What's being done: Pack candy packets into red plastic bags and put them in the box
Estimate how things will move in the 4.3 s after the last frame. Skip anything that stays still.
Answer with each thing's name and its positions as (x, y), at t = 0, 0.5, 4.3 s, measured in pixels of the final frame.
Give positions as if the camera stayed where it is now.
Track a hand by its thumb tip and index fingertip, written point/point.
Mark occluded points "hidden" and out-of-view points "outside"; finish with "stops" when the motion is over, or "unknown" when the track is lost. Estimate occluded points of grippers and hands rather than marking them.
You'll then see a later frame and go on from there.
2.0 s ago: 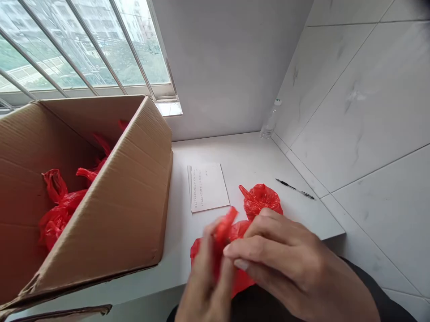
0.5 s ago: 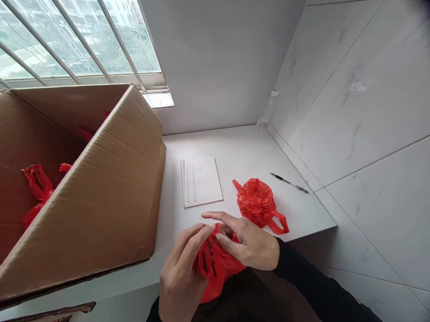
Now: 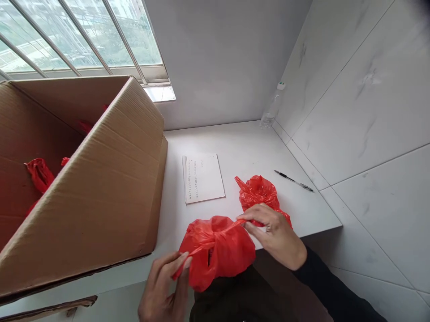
red plastic bag of candy: (218, 250) (213, 243) outside
large open cardboard box: (81, 183) (81, 183) outside
left hand: (184, 264)/(189, 261) (207, 245)/(199, 230) outside
right hand: (244, 222)/(237, 222) (231, 241)/(221, 218) outside

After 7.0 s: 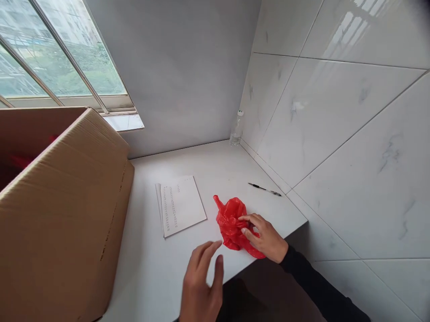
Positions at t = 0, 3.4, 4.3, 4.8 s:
red plastic bag of candy: (233, 224) (227, 236) (219, 244) (219, 244)
left hand: (218, 261)/(222, 243) (201, 270)/(198, 251) (192, 257)/(189, 257) (185, 254)/(184, 251)
right hand: (245, 228)/(239, 221) (238, 228)/(236, 233) (244, 226)/(241, 228) (251, 219)/(250, 217)

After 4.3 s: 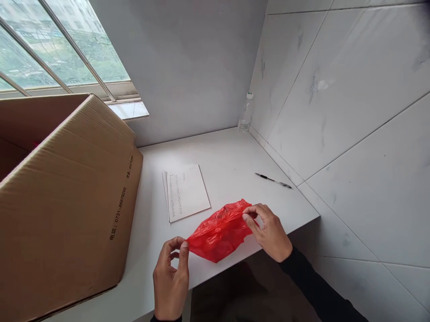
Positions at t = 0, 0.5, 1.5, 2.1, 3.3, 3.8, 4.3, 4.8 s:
red plastic bag of candy: (219, 233) (219, 232) (219, 235) (221, 246) (217, 260) (214, 260) (211, 263) (214, 260)
left hand: (191, 243)/(190, 242) (184, 240)/(183, 237) (187, 261)/(181, 256) (180, 269)/(176, 268) (185, 273)/(189, 267) (191, 276)/(187, 258) (189, 277)/(184, 250) (186, 280)/(182, 255)
right hand: (244, 217)/(242, 218) (253, 210)/(252, 208) (244, 252)/(232, 258) (247, 247)/(238, 245) (229, 255)/(225, 248) (229, 247)/(222, 243) unknown

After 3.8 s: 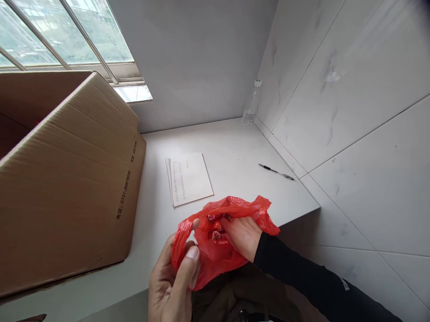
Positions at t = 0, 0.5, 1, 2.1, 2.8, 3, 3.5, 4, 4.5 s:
left hand: (197, 249)/(192, 234) (195, 250)/(189, 227) (192, 252)/(187, 231) (196, 250)/(195, 228) (197, 249)/(196, 235) (198, 250)/(195, 236) (196, 253)/(189, 225) (196, 248)/(191, 224) (202, 247)/(200, 237)

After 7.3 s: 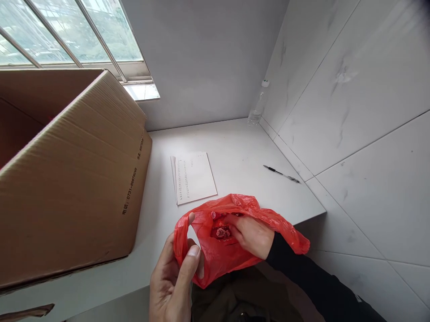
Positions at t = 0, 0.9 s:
left hand: (198, 247)/(195, 232) (197, 246)/(190, 223)

